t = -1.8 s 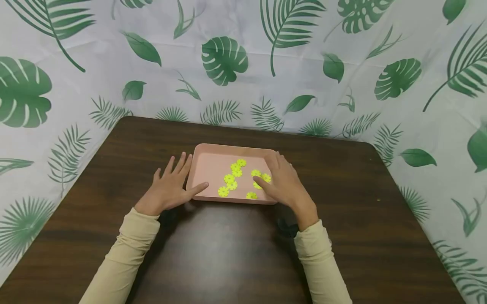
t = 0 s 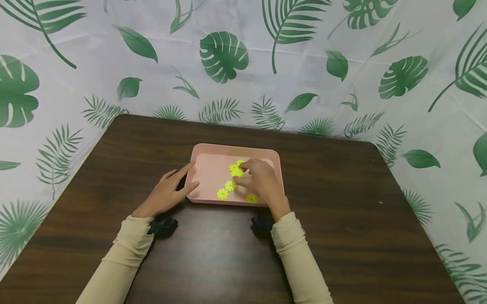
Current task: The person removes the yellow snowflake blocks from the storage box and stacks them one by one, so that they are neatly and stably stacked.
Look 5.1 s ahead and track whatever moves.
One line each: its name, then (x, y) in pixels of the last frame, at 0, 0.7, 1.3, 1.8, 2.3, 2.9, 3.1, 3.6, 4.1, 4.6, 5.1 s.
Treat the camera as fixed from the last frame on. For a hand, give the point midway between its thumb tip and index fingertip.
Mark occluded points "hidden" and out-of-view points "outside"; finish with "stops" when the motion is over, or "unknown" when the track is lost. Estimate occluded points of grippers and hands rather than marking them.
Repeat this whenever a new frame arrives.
yellow snowflake block: (237, 172) (305, 176) (304, 183) (304, 183) (304, 183) (304, 183) (304, 183) (304, 183) (304, 183) hidden hidden
yellow snowflake block: (233, 167) (233, 167) (233, 167) (233, 167) (232, 169) (231, 169) (231, 169) (258, 162) (311, 180) (305, 180) (305, 180)
right hand: (239, 175) (307, 176) (301, 170) (238, 167) (234, 173) (232, 171) (232, 173) (260, 166) (312, 181) (308, 181) (307, 176)

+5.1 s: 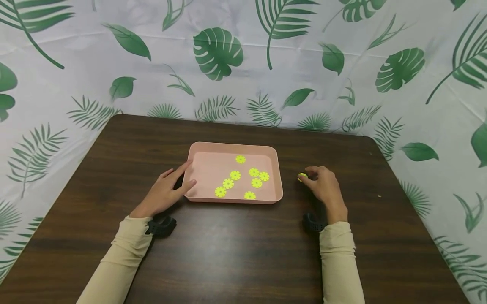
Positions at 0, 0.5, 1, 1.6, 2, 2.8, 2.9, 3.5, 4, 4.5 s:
yellow snowflake block: (235, 175) (235, 175) (235, 175) (234, 174) (234, 176) (307, 175) (307, 175) stops
right hand: (304, 172) (259, 157) (237, 176) (235, 176) (236, 178) (309, 176) (310, 177) (306, 177) (283, 160) (229, 181)

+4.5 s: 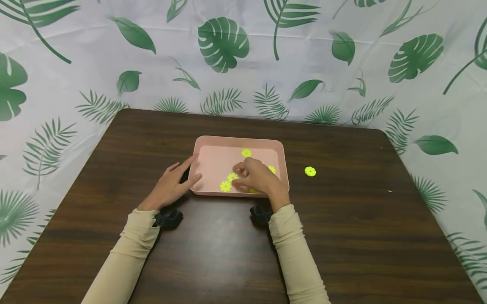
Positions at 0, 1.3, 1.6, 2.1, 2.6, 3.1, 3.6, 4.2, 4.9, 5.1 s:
yellow snowflake block: (233, 177) (233, 174) (234, 176) (235, 176) (262, 159) (316, 169) (311, 170) stops
right hand: (235, 176) (237, 181) (234, 177) (240, 182) (264, 163) (318, 170) (314, 172) (313, 167) (251, 151) (245, 154)

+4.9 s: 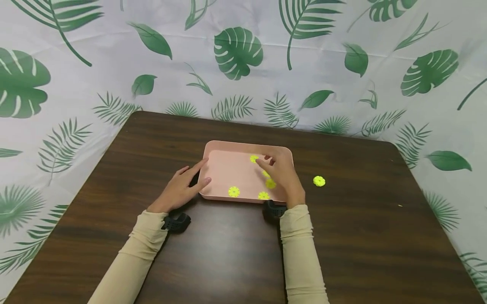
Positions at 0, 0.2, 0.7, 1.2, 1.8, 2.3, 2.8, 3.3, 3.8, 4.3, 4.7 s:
yellow snowflake block: (254, 159) (254, 159) (255, 162) (256, 164) (255, 165) (298, 158) (324, 177) (322, 178) stops
right hand: (260, 158) (255, 160) (255, 163) (257, 167) (256, 170) (297, 161) (326, 177) (325, 178) (323, 179) (322, 180) (321, 168)

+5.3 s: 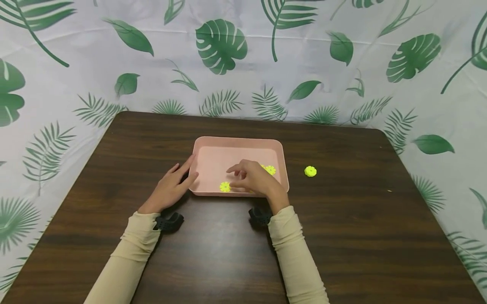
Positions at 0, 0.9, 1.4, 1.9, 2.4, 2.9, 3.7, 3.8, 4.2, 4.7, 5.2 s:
yellow snowflake block: (225, 187) (228, 181) (227, 179) (235, 171) (307, 158) (313, 169) stops
right hand: (231, 178) (230, 182) (229, 179) (237, 173) (308, 159) (316, 168) (313, 169) (313, 168) (299, 156) (257, 164) (263, 172)

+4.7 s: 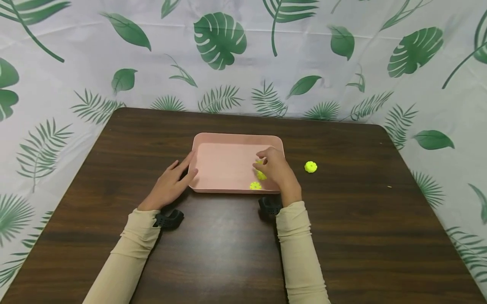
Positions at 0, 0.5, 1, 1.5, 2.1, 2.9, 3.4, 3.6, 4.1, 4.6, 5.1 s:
yellow snowflake block: (259, 164) (257, 163) (253, 163) (250, 164) (274, 153) (313, 164) stops
right hand: (257, 161) (263, 169) (254, 165) (251, 165) (275, 156) (316, 164) (315, 165) (315, 165) (314, 165) (293, 153) (267, 165)

